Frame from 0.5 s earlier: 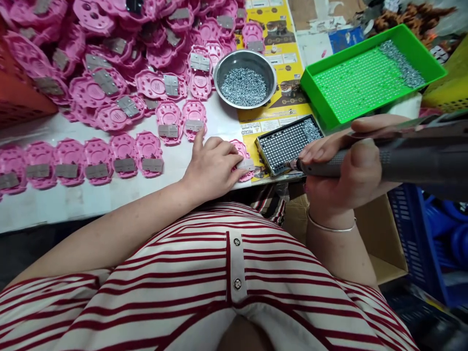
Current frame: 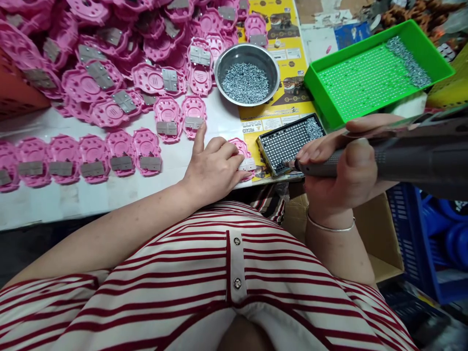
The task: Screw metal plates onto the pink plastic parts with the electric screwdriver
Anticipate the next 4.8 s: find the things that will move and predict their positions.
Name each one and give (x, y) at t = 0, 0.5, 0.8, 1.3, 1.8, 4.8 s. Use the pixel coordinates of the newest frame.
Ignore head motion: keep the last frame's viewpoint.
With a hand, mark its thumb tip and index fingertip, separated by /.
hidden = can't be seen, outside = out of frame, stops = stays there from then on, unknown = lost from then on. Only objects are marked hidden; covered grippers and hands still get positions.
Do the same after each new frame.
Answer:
grey electric screwdriver: (388, 161) (375, 181) (360, 175) (353, 178) (348, 178) hidden
left hand: (246, 169)/(244, 159) (246, 170)/(243, 162) (246, 167)/(242, 162) (250, 172)/(250, 167) (245, 167)/(253, 160) (259, 184)/(257, 187)

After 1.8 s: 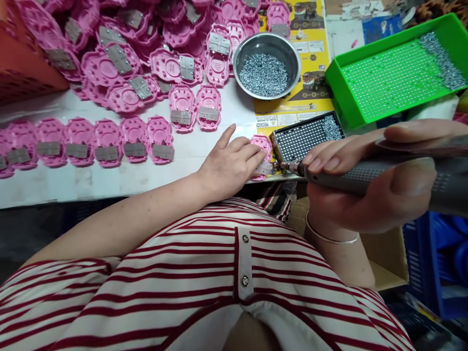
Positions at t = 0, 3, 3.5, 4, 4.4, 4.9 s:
grey electric screwdriver: (384, 177) hidden hidden hidden (369, 150) (363, 143)
left hand: (256, 163)/(265, 157) (271, 181)/(267, 184) (261, 170)/(259, 176) (260, 168)/(257, 175) stops

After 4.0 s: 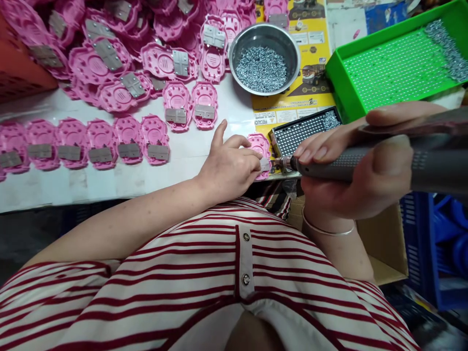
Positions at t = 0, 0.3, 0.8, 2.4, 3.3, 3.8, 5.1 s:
grey electric screwdriver: hidden (375, 149) (370, 142) hidden (371, 167) (368, 160) (358, 144)
left hand: (260, 167)/(257, 174) (260, 165)/(257, 173) (259, 166)/(255, 172) (263, 168)/(260, 170) (261, 166)/(258, 170) (254, 165)/(253, 171) (251, 162)/(252, 168)

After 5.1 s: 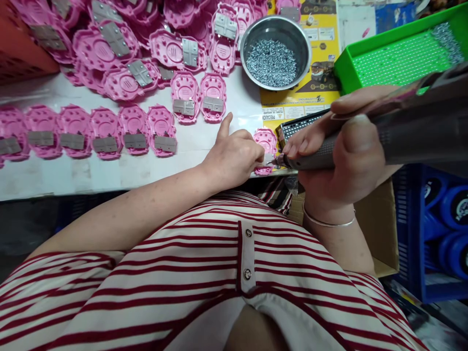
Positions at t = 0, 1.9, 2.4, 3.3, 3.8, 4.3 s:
grey electric screwdriver: (380, 139) hidden hidden hidden hidden (394, 152)
left hand: (257, 158)/(258, 164) (271, 173)/(270, 165) (268, 169)/(263, 171) (264, 171)/(263, 158) (263, 168)/(263, 155) (265, 170)/(266, 155)

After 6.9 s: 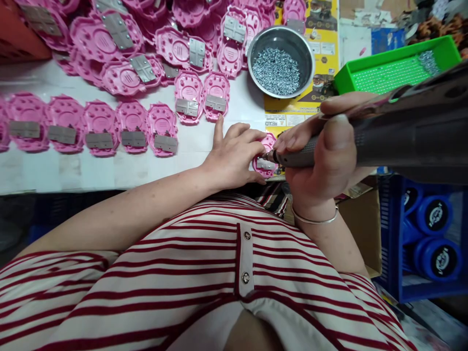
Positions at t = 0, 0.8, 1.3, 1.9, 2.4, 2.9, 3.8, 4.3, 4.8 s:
grey electric screwdriver: hidden hidden (441, 173) (423, 186) (414, 191) (430, 201) (453, 181) hidden hidden
pink plastic part with metal plate: (216, 97) (216, 97) (216, 97) (216, 97) (221, 97) (237, 120) (261, 147) (262, 139) (262, 148)
pink plastic part with metal plate: (189, 98) (189, 98) (189, 98) hidden hidden hidden (242, 139) (239, 142) (239, 142)
left hand: (264, 177)/(267, 152) (263, 176)/(266, 153) (265, 172)/(262, 150) (224, 80)/(218, 62) (215, 120)/(221, 95) (230, 140)/(233, 124) (255, 170)/(258, 146) (285, 181)/(287, 179) (266, 168)/(267, 145)

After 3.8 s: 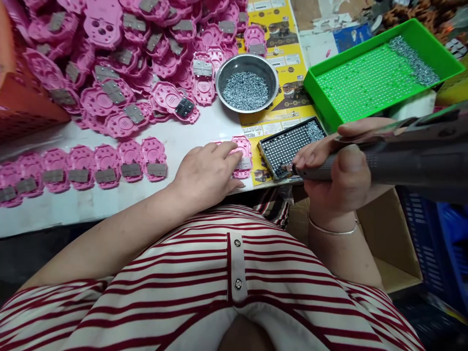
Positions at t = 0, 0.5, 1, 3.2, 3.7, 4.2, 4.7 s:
grey electric screwdriver: (388, 164) hidden hidden (337, 155) (370, 171) (388, 181) (398, 186)
left hand: (239, 179)/(239, 156) (268, 185)/(270, 183) (250, 175)/(247, 154) (245, 163)/(249, 162) (250, 170)/(253, 161) (280, 192)/(275, 171) (279, 193)/(276, 162)

